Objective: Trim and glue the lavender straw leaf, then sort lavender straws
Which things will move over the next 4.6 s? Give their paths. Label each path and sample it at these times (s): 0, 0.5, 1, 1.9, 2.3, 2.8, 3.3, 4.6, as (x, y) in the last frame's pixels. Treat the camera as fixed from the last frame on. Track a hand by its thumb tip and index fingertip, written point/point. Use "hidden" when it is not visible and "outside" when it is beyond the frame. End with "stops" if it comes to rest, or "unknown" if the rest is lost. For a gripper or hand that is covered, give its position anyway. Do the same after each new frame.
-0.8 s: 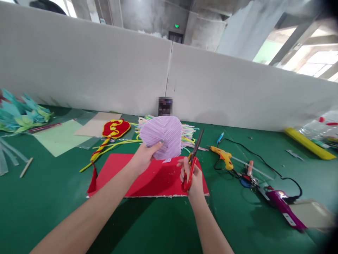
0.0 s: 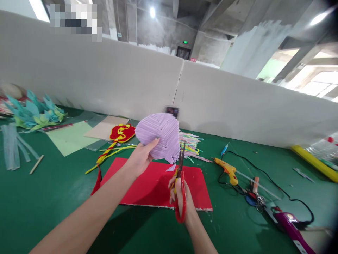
lavender straw leaf: (158, 135) (165, 140) (165, 141) (163, 140) (163, 139) (162, 139) (162, 139) (168, 147)
red and yellow scissors: (180, 179) (183, 180) (185, 180) (184, 179) (184, 179) (184, 178) (184, 178) (195, 177)
left hand: (161, 139)/(161, 136) (167, 145)/(166, 141) (168, 146)/(167, 142) (166, 145)/(166, 140) (166, 145)/(165, 140) (166, 145)/(166, 140) (166, 145)/(165, 139) (167, 149)/(168, 146)
right hand: (176, 179)/(170, 184) (181, 177)/(174, 186) (183, 176)/(175, 187) (182, 176)/(174, 187) (181, 176)/(176, 188) (180, 177)/(177, 188) (181, 175)/(177, 188) (179, 173)/(183, 176)

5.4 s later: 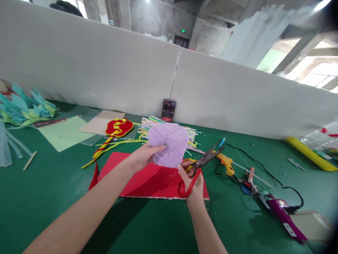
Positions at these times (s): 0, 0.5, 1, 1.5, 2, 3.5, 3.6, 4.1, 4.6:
lavender straw leaf: (168, 144) (168, 144) (169, 146) (169, 148) (152, 139) (163, 164) (162, 166) (163, 167) (159, 171)
red and yellow scissors: (196, 168) (194, 168) (196, 167) (199, 167) (201, 166) (225, 212) stops
left hand: (168, 146)/(167, 143) (167, 147)/(167, 144) (168, 149)/(167, 146) (165, 147)/(168, 145) (148, 140)/(151, 136) (158, 168)/(158, 160) (159, 170)/(159, 162) (161, 174)/(160, 162) (159, 168)/(158, 161)
right hand: (179, 165)/(184, 166) (177, 166)/(181, 167) (182, 163)/(184, 165) (184, 161)/(187, 163) (193, 162)/(191, 170) (174, 164)/(173, 166) (174, 164)/(172, 165) (175, 167)/(173, 163) (169, 170)/(176, 154)

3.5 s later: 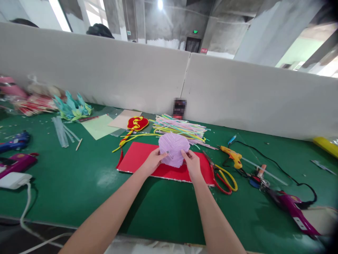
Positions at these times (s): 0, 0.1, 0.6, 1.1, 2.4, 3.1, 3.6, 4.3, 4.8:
lavender straw leaf: (173, 149) (173, 150) (173, 150) (171, 154) (168, 153) (160, 148) (155, 152) stops
left hand: (170, 153)/(169, 148) (170, 155)/(170, 150) (171, 158)/(171, 150) (170, 153)/(170, 150) (166, 152)/(165, 148) (159, 147)/(158, 144) (152, 148)/(141, 135) (172, 160)/(174, 151) (187, 171)/(190, 163)
right hand: (183, 151)/(182, 154) (183, 152)/(181, 153) (184, 154)/(182, 152) (178, 156)/(185, 144) (205, 149)/(202, 153) (182, 158)/(184, 160) (184, 156)/(186, 160) (200, 146)/(201, 150) (188, 146)/(188, 141)

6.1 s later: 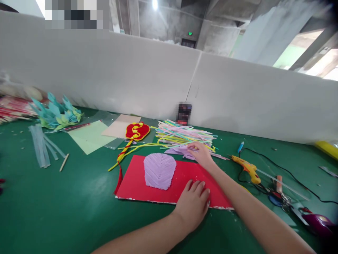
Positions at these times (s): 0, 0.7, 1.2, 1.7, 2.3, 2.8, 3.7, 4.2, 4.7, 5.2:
large lavender straw offcut: (188, 152) (199, 137) (220, 133) (223, 148) hidden hidden hidden hidden hidden hidden
small lavender straw offcut: hidden hidden hidden hidden hidden hidden (189, 152) (189, 149) (201, 148) (216, 159)
right hand: (188, 149)/(188, 148) (201, 137)/(203, 136) (221, 132)/(222, 129) (217, 140)/(216, 139) (206, 149)/(203, 147) (207, 150)/(206, 146) (194, 155)/(196, 156) (191, 149)/(191, 149) (203, 145)/(203, 145) (216, 157)/(214, 158)

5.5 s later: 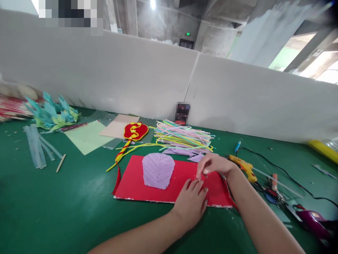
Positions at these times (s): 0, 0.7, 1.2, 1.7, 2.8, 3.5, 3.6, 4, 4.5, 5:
right hand: (205, 172)/(200, 173) (190, 151)/(186, 150) (190, 144)/(189, 142) (184, 155)/(183, 153) (182, 153)/(180, 148) (191, 148)/(190, 148) (192, 151)/(190, 150) (193, 151)/(192, 150) (179, 156)/(176, 155) (181, 151)/(176, 149)

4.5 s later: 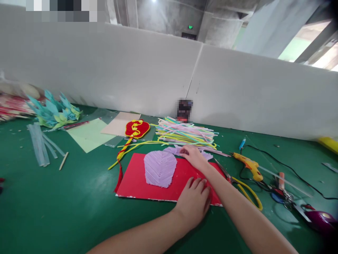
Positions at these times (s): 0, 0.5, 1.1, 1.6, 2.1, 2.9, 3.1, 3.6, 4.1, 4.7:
bunch of lavender straws: (182, 152) (182, 148) (181, 145) (183, 147) (189, 149) stops
left hand: (210, 199)/(210, 188) (211, 199)/(210, 188) (211, 199)/(210, 188) (210, 198)/(211, 188) (214, 205)/(213, 186) (218, 208)/(218, 189) (190, 183)/(192, 170) (135, 170)/(134, 160) (136, 167)/(134, 160) (135, 146)/(133, 143)
right hand: (180, 153)/(178, 153) (183, 148)/(178, 147) (182, 146)/(179, 143) (194, 154)/(190, 152) (223, 179)/(223, 169) (235, 185)/(232, 179) (227, 189)/(224, 180) stops

